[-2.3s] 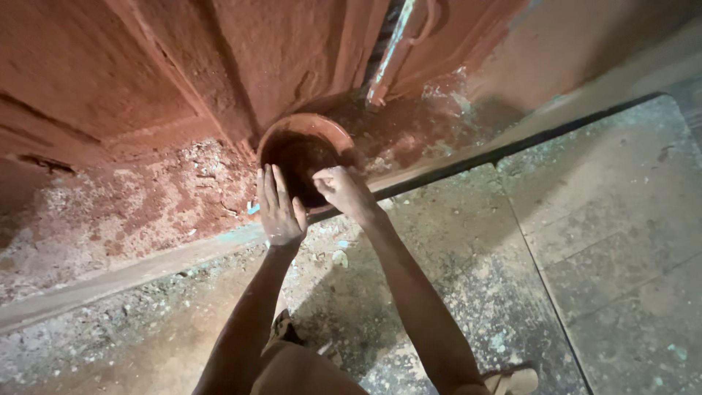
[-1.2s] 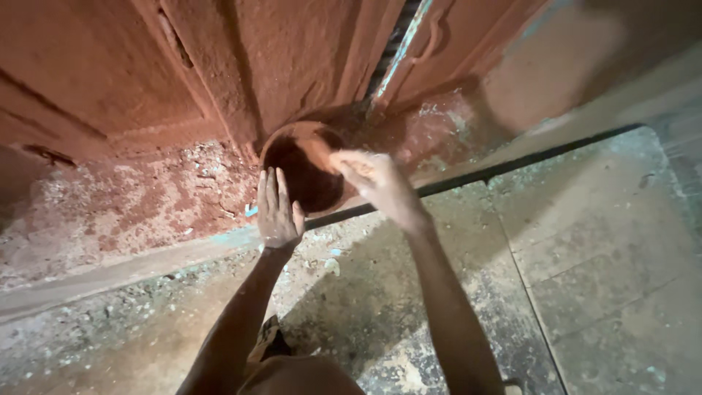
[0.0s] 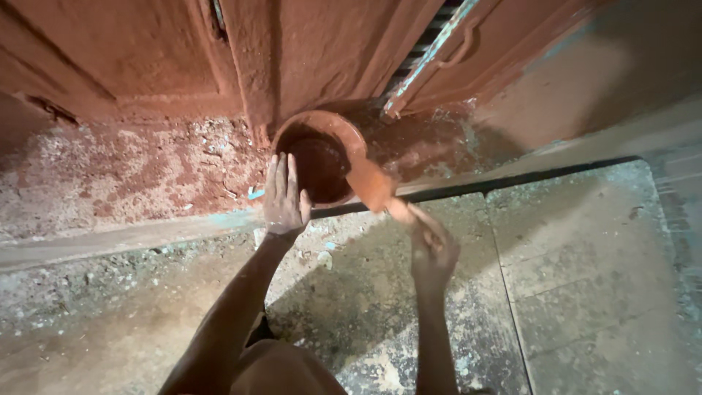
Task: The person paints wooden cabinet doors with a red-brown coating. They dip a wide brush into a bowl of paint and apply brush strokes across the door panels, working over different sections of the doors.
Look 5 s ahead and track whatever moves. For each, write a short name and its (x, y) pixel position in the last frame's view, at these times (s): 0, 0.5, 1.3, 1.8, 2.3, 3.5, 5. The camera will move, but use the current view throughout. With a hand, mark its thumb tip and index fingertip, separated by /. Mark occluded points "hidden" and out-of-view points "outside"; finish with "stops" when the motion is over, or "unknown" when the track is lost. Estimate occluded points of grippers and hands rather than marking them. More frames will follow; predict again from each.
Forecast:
wide paintbrush: (380, 193) (381, 211) (345, 183) (336, 158) (321, 186) (356, 211) outside
left hand: (304, 191)/(288, 156) (304, 194)/(290, 158) (306, 199)/(290, 164) (303, 201)/(290, 168) (302, 200)/(288, 168) (267, 237)/(247, 208) outside
right hand: (412, 218)/(412, 206) (419, 233)/(417, 222) (377, 221)/(368, 202) (342, 179)/(339, 167) (330, 186)/(325, 175) (381, 241)/(369, 226) (188, 72)/(209, 26)

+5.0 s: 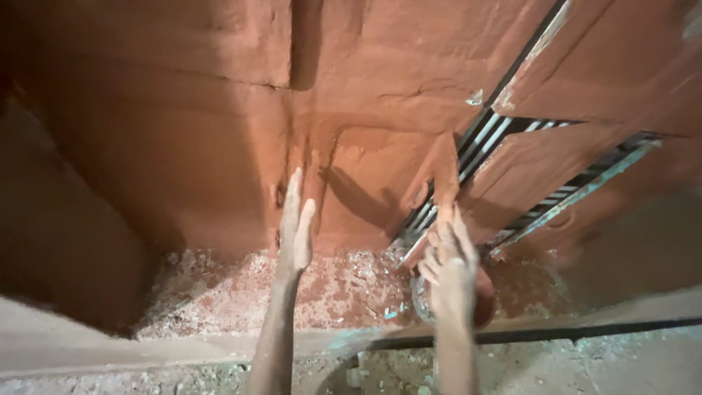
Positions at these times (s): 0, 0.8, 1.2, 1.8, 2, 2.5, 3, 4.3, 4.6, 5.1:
wide paintbrush: (445, 184) (414, 183) (342, 189) (283, 177) (283, 183) (191, 177) (180, 184) (286, 188) (82, 161) (242, 164)
left hand: (310, 201)/(297, 172) (311, 205)/(301, 177) (264, 220)/(253, 190) (153, 203)/(152, 164) (132, 198)/(133, 158) (93, 204)/(110, 170) (129, 202)/(146, 178) (120, 211)/(130, 174) (116, 216)/(134, 183) (78, 201)/(117, 163)
right hand: (448, 226)/(451, 204) (415, 217)/(416, 194) (324, 221)/(348, 191) (271, 225)/(296, 188) (247, 226)/(289, 194) (181, 211)/(204, 174) (168, 210)/(201, 172) (248, 217)/(291, 187) (79, 214)/(102, 159) (218, 199)/(260, 164)

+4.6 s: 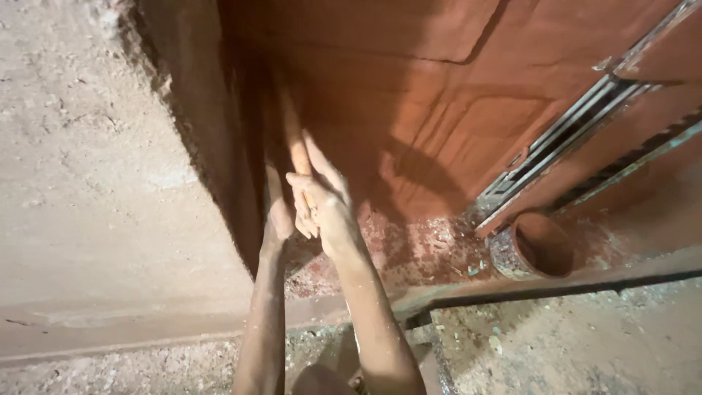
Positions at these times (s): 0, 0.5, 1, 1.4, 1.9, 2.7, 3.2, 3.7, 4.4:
wide paintbrush: (293, 129) (400, 128) (396, 124) (295, 120) (421, 130) (423, 126) (349, 125) (293, 145) (310, 170)
left hand: (272, 183)/(273, 156) (268, 167)/(275, 136) (275, 163)/(277, 129) (264, 179)/(265, 148) (272, 166)/(276, 134) (265, 158)/(276, 127) (264, 169)/(264, 136) (265, 192)/(261, 159) (271, 204)/(266, 179)
right hand: (297, 174)/(301, 128) (383, 159)/(412, 128) (378, 170)/(404, 138) (304, 174)/(327, 126) (387, 165)/(418, 133) (401, 172)/(429, 142) (354, 174)/(369, 138) (293, 192)/(308, 145) (310, 213)/(321, 172)

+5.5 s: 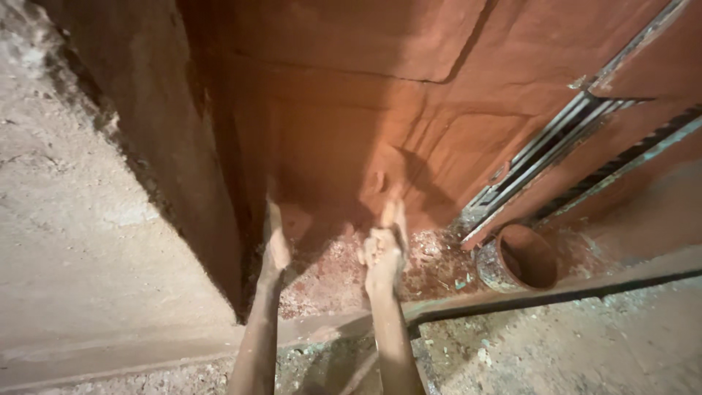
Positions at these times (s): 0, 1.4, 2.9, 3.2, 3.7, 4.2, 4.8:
wide paintbrush: (393, 192) (302, 133) (359, 142) (339, 228) (404, 144) (392, 196) (310, 184)
left hand: (267, 206)/(268, 196) (243, 214)/(245, 182) (304, 226)/(293, 200) (301, 214)/(295, 188) (314, 210)/(312, 183) (321, 212)/(318, 187) (264, 222)/(253, 188)
right hand: (377, 231)/(397, 200) (298, 211)/(311, 153) (362, 199)/(364, 167) (345, 253)/(337, 251) (407, 188)/(398, 181) (393, 221)/(387, 214) (309, 224)/(318, 204)

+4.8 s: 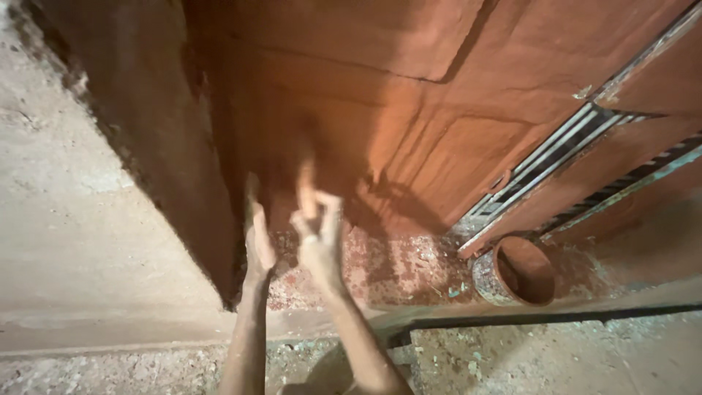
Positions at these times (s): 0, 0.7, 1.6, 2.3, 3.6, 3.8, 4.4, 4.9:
wide paintbrush: (306, 176) (276, 152) (315, 157) (317, 164) (305, 179) (400, 178) (417, 180) (412, 183)
left hand: (257, 208)/(251, 176) (260, 202)/(264, 178) (266, 198)/(262, 169) (264, 196)/(262, 167) (271, 198)/(268, 170) (264, 201)/(262, 169) (282, 200)/(278, 170) (277, 191)/(271, 162)
right hand: (302, 215)/(313, 196) (277, 200)/(293, 159) (315, 210)/(327, 167) (311, 221)/(329, 179) (303, 232)/(323, 187) (386, 245)/(414, 192) (407, 242)/(433, 195) (380, 229)/(412, 188)

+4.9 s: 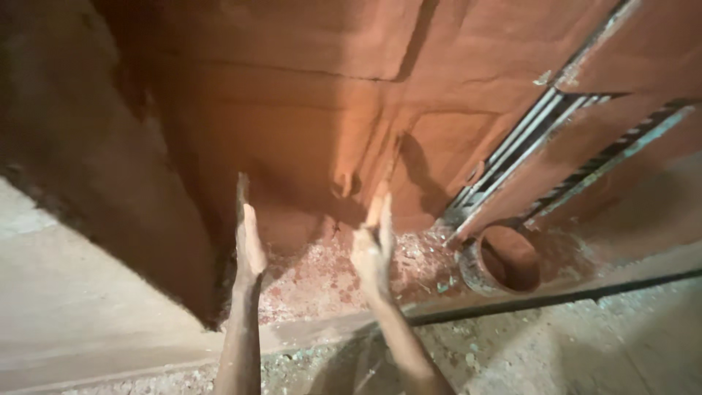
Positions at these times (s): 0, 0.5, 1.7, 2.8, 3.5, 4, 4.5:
wide paintbrush: (385, 183) (272, 186) (265, 158) (271, 209) (273, 229) (333, 247) (276, 161)
left hand: (245, 204)/(240, 175) (228, 219)/(221, 183) (211, 218)/(222, 201) (219, 222)/(214, 192) (226, 232)/(241, 217) (235, 232)/(254, 226) (217, 233)/(271, 236)
right hand: (357, 232)/(386, 188) (286, 242)/(295, 197) (266, 218)/(285, 167) (279, 254)/(288, 214) (273, 262)/(283, 232) (316, 281)/(316, 274) (286, 201)/(292, 220)

